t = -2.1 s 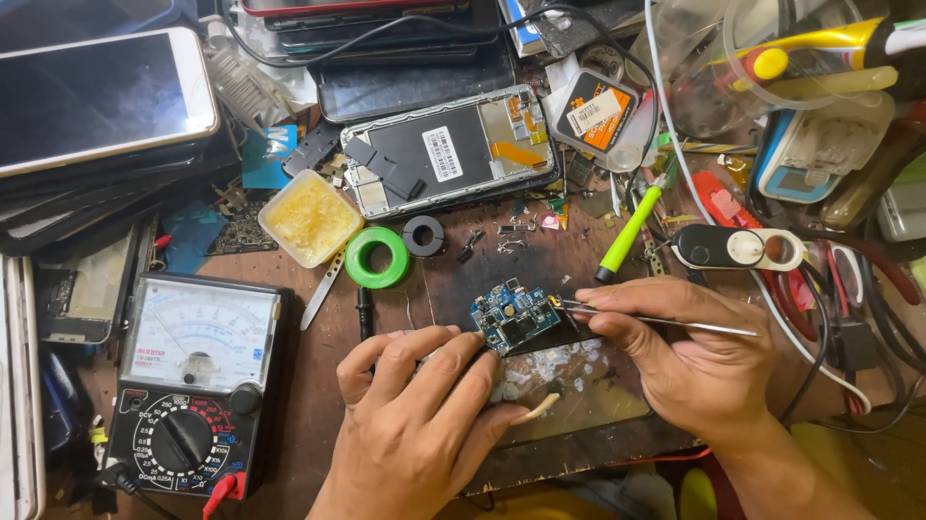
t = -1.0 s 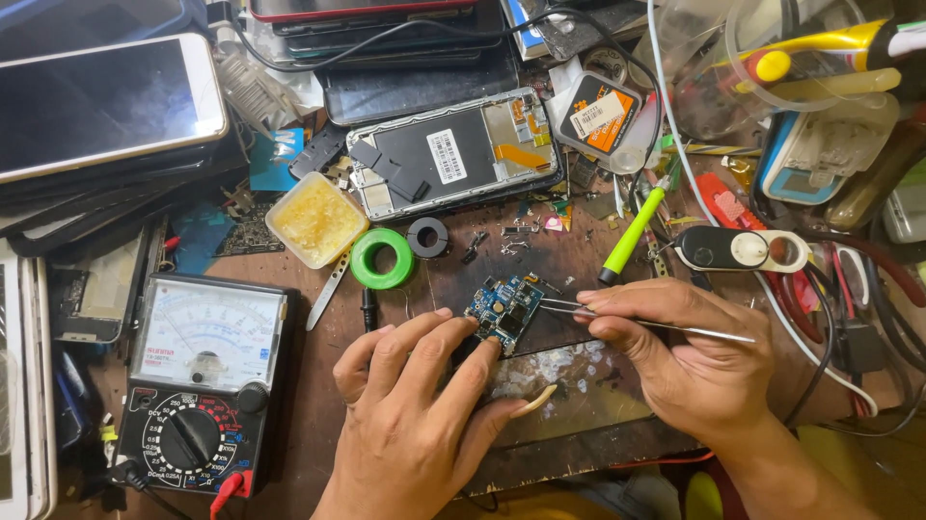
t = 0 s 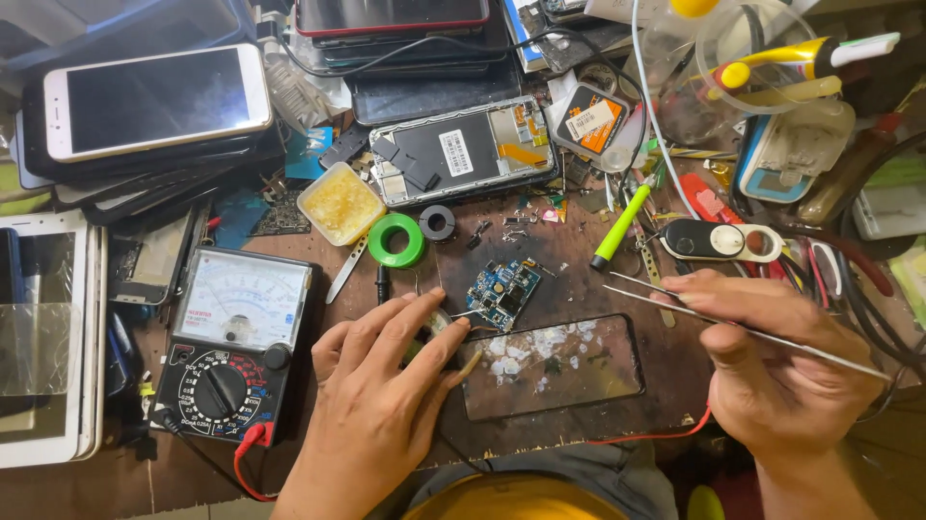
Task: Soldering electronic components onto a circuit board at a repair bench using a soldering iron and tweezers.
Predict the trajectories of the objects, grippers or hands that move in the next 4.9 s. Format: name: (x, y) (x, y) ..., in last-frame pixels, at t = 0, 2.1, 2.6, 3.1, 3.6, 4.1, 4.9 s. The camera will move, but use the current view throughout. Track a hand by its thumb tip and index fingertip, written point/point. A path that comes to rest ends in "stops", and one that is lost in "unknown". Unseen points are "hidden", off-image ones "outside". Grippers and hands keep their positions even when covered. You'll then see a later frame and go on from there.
metal tweezers: (750, 329) (624, 332) stops
white desoldering wick spool with green label: (431, 335) (441, 356) (446, 358) (458, 346) (459, 323) (467, 330) (466, 336)
orange soldering iron: hidden hidden hidden (787, 384) (731, 357) (668, 364) (628, 375)
left hand: (456, 370)/(461, 322) (424, 358)/(457, 340) (467, 370)/(469, 315) (496, 361)/(481, 306) (500, 342)/(480, 289) (509, 348)/(483, 293) (513, 348)/(478, 302)

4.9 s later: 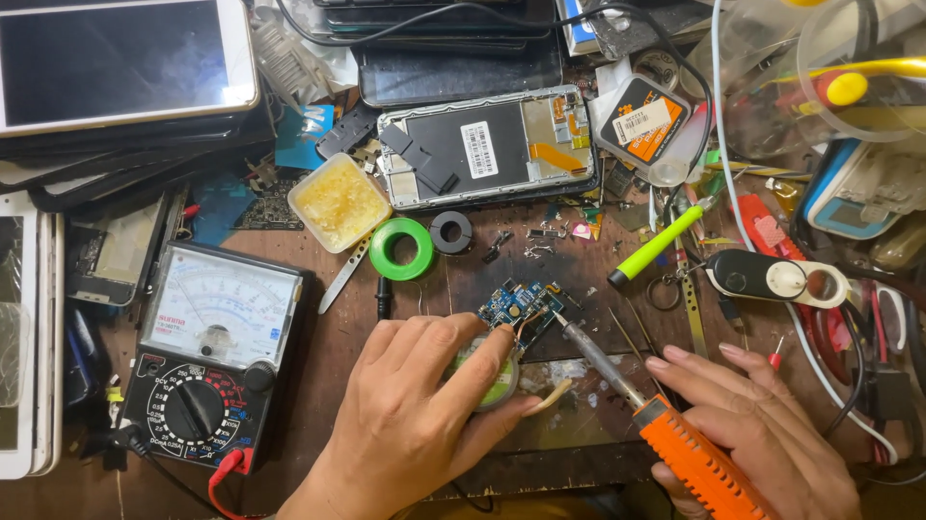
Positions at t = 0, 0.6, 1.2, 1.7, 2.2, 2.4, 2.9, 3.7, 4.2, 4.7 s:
small blue circuit board: (521, 311) (520, 310) (521, 311) (536, 316) (531, 339) (531, 339) (531, 339) (530, 322) stops
white desoldering wick spool with green label: (488, 376) (485, 375) (484, 374) (496, 386) (416, 385) (413, 390) (430, 380) (493, 382) stops
orange soldering iron: (671, 436) (664, 437) (675, 432) (890, 475) (900, 499) (883, 495) (888, 451) (718, 449) (670, 461) (660, 447)
left hand: (542, 395)/(505, 337) (542, 396)/(503, 337) (536, 393)/(505, 330) (536, 402)/(515, 339) (380, 318)/(472, 348) (382, 330)/(464, 356) (391, 341)/(476, 344) (524, 401)/(512, 340) stops
right hand: (654, 455)/(671, 430) (639, 448)/(660, 424) (654, 452)/(673, 426) (862, 514)/(806, 456) (905, 440)/(911, 423) (915, 501)/(880, 478) (829, 463)/(817, 471) (698, 471)/(734, 419) (645, 466)/(664, 427) (639, 447)/(654, 421)

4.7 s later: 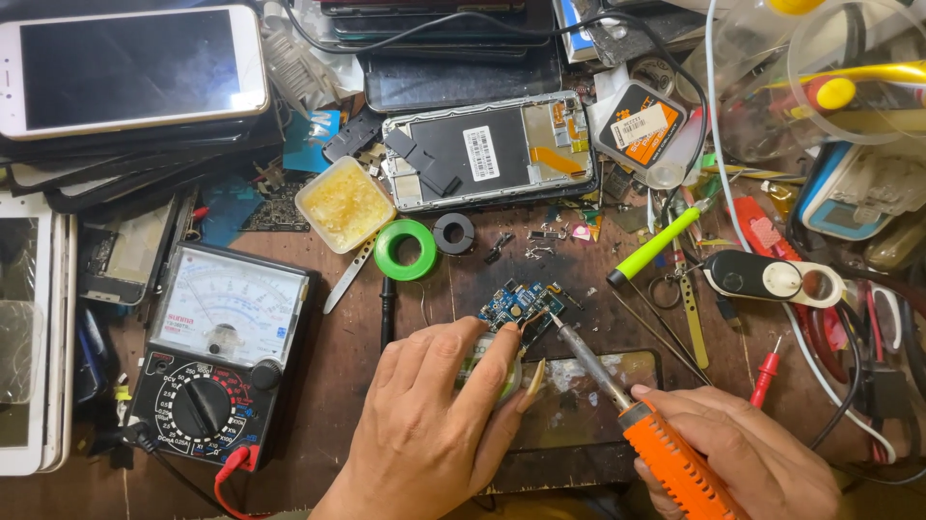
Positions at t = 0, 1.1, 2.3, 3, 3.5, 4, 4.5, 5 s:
orange soldering iron: (653, 438) (632, 443) stops
right hand: (633, 438)/(647, 413) (645, 416)/(637, 424) (664, 434)/(633, 415) (652, 430)/(634, 413) stops

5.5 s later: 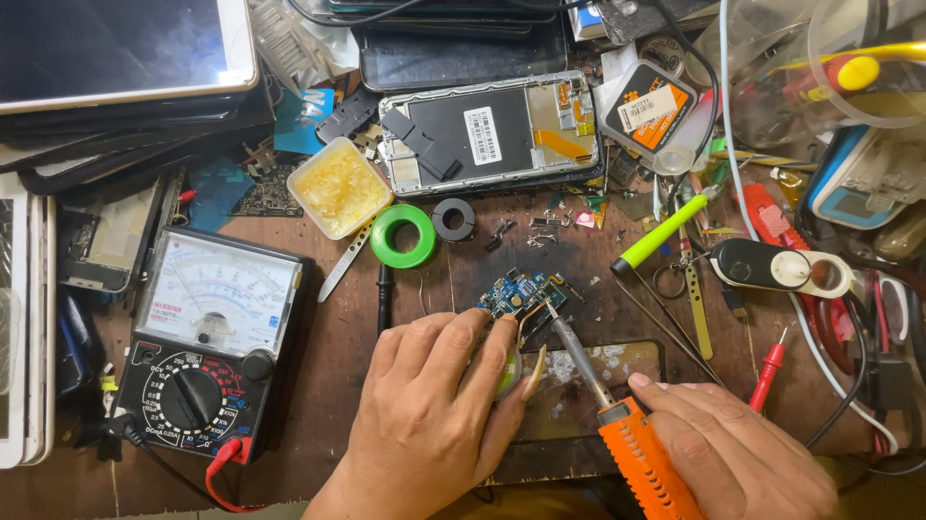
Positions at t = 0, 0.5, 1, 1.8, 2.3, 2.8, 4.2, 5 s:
orange soldering iron: (631, 436) (631, 435) (633, 435) (637, 430) (651, 427) (651, 430) (639, 432) (639, 433)
right hand: (652, 422)/(640, 407) (675, 422)/(639, 407) (657, 419)/(636, 403) (668, 408)/(634, 406) (659, 412)/(637, 410) stops

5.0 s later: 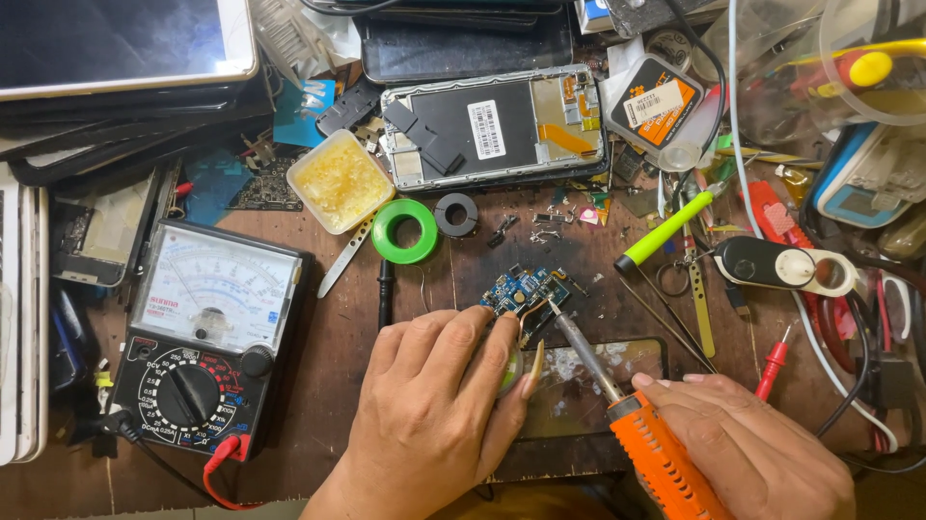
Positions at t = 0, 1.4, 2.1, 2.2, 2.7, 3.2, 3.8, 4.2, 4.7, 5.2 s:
white desoldering wick spool with green label: (499, 365) (500, 365) (501, 365) (501, 365) (502, 364) (491, 358) (489, 363) (483, 356) (474, 364) (468, 360)
orange soldering iron: (642, 430) (648, 425) (643, 427) (646, 423) (644, 427) (694, 423) (766, 431) (762, 433) (756, 422) (685, 440)
left hand: (532, 374)/(514, 320) (533, 373)/(513, 321) (533, 373)/(515, 318) (533, 373)/(515, 318) (533, 374)/(517, 319) (520, 371)/(515, 332) (550, 372)/(510, 322) (509, 354)/(504, 321) (428, 368)/(500, 337) (426, 365)/(490, 338)
right hand: (661, 413)/(634, 405) (671, 414)/(634, 408) (664, 410)/(634, 401) (667, 413)/(637, 406) (658, 411)/(637, 398) (672, 430)/(684, 404) (740, 426)/(746, 386) (731, 431)/(734, 388) (729, 411)/(744, 429) (684, 469)/(662, 439)

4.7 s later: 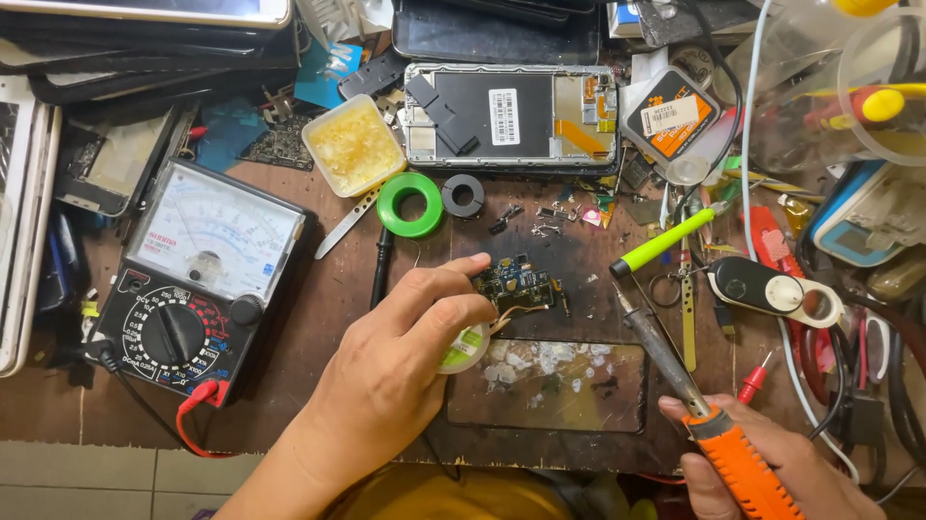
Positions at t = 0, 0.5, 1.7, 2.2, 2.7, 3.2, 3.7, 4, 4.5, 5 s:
white desoldering wick spool with green label: (459, 342) (453, 338) (455, 338) (453, 336) (450, 332) (427, 326) (449, 349) stops
orange soldering iron: (723, 445) (653, 452) (612, 441) (625, 438) (627, 436) (637, 431) (623, 429) stops
left hand: (413, 341)/(488, 318) (411, 339)/(478, 318) (408, 347)/(480, 320) (405, 343)/(477, 315) (415, 344)/(473, 308) (461, 320)/(458, 299) (486, 344)/(487, 321) (481, 344)/(486, 320) (434, 342)/(480, 319) (423, 352)/(480, 321)
right hand: (700, 431)/(711, 450) (648, 479)/(631, 449) (648, 470)/(614, 415) (641, 471)/(618, 411) (633, 436)/(622, 414) (641, 430)/(628, 416) (612, 428)/(617, 407) (603, 426)/(611, 402) (602, 421)/(609, 392) (601, 421)/(608, 387)

